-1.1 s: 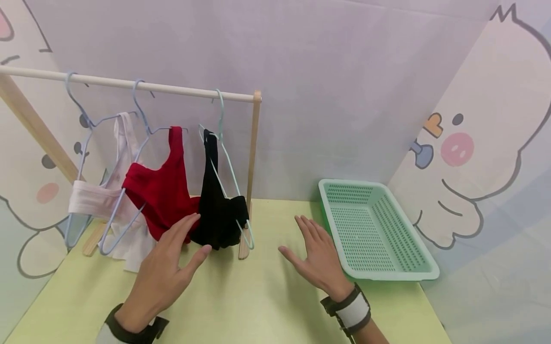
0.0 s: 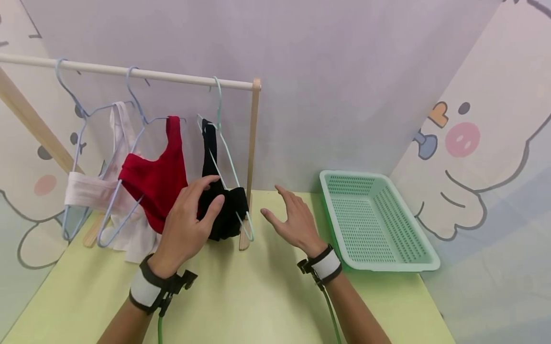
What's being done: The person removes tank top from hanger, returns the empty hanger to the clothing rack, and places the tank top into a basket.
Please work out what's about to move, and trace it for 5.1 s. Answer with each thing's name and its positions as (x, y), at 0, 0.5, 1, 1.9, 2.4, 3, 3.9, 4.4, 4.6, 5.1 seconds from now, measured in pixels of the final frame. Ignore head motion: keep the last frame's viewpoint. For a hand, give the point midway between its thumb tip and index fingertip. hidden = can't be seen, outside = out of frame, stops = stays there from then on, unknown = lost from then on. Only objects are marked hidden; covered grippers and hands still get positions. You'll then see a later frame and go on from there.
black tank top: (227, 207) (227, 207) (227, 207) (230, 211) (229, 212) (226, 216) (217, 219) (220, 222) (217, 228) (207, 249)
mint green hanger: (225, 157) (225, 157) (225, 157) (224, 156) (224, 155) (222, 152) (216, 143) (209, 155) (204, 166) (193, 200)
left hand: (224, 189) (232, 173) (242, 167) (243, 164) (241, 163) (238, 159) (232, 154) (218, 171) (211, 180) (192, 210)
right hand: (273, 198) (263, 186) (255, 173) (249, 170) stops

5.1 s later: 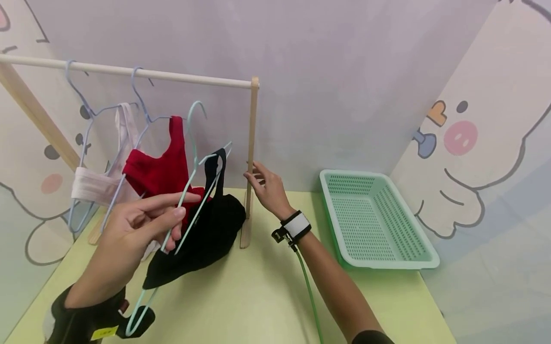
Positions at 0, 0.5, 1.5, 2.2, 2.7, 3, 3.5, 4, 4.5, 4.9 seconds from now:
black tank top: (207, 232) (204, 242) (211, 245) (219, 240) (224, 243) (226, 244) stops
mint green hanger: (195, 195) (197, 222) (228, 258) (233, 252) (231, 244) (232, 243) (231, 242) (228, 243) (225, 243) (223, 242)
left hand: (193, 205) (193, 233) (218, 277) (223, 264) (226, 256) (226, 256) (223, 256) (220, 259) (215, 258) (213, 257)

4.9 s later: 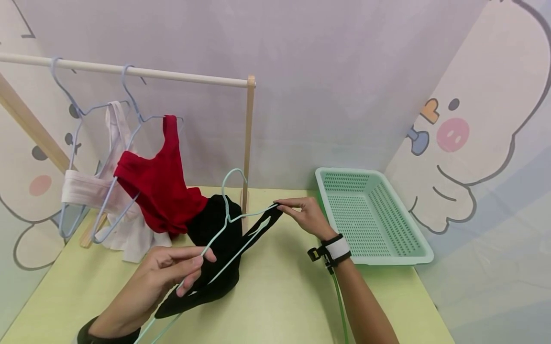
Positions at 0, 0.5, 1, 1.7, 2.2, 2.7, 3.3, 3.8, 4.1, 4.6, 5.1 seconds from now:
black tank top: (223, 248) (221, 249) (220, 248) (225, 255) (219, 261) (215, 272) (210, 280) (212, 273) (215, 269) stops
mint green hanger: (221, 244) (219, 243) (216, 241) (219, 234) (227, 232) (227, 231) (229, 231) (231, 229) (232, 228) (234, 221) (235, 220)
left hand: (211, 260) (207, 256) (205, 255) (213, 250) (223, 246) (223, 243) (229, 241) (232, 237) (232, 235) (235, 232) (237, 228)
right hand: (281, 206) (282, 208) (283, 211) (261, 239) (224, 266) (220, 281) (230, 296) (229, 302) (223, 308) (221, 328) (213, 339)

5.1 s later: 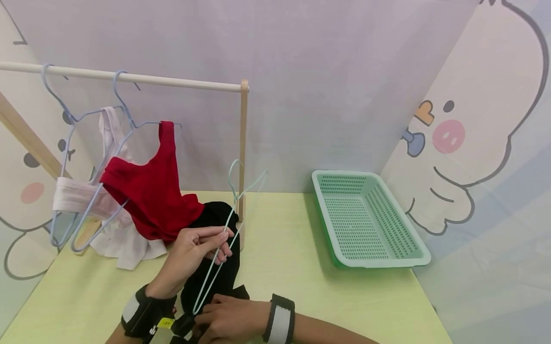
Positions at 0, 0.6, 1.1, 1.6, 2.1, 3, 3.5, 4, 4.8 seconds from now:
mint green hanger: (231, 226) (219, 238) (192, 249) (171, 230) (181, 186) (190, 157) stops
left hand: (233, 234) (216, 255) (183, 273) (166, 252) (180, 203) (194, 158) (192, 166) (180, 173) unknown
right hand: outside (212, 343) (212, 342) (211, 343) (211, 342) (212, 341) (211, 340) (211, 340) (212, 309)

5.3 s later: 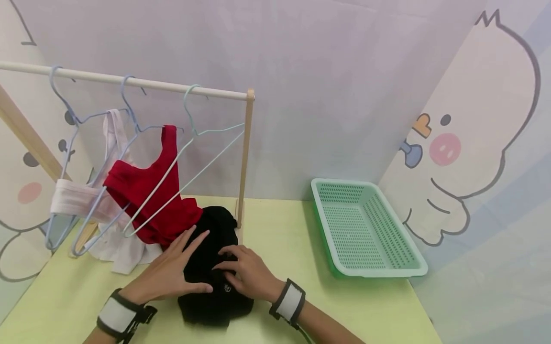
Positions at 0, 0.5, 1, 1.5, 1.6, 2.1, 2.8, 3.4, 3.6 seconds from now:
black tank top: (214, 269) (216, 267) (216, 269) (218, 278) (218, 280) (232, 282) (272, 258) (302, 243) (315, 233)
left hand: (214, 257) (221, 259) (221, 263) (220, 276) (221, 277) (237, 275) (275, 249) (302, 229) (314, 219)
right hand: (223, 271) (224, 258) (225, 264) (224, 278) (224, 280) (243, 278) (284, 250) (316, 234) (327, 222)

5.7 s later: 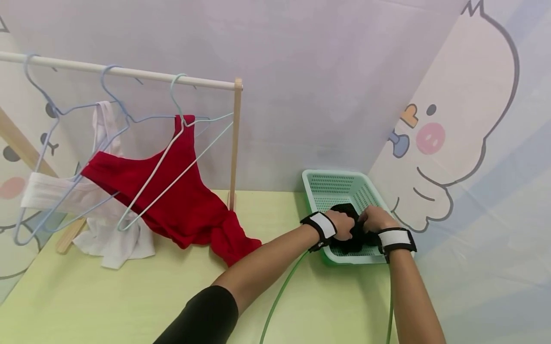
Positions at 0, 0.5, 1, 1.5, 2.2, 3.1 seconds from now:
left hand: (352, 234) (351, 240) (335, 236) (285, 231) (166, 188) unknown
right hand: (364, 225) (362, 227) (350, 212) (295, 193) (243, 182) unknown

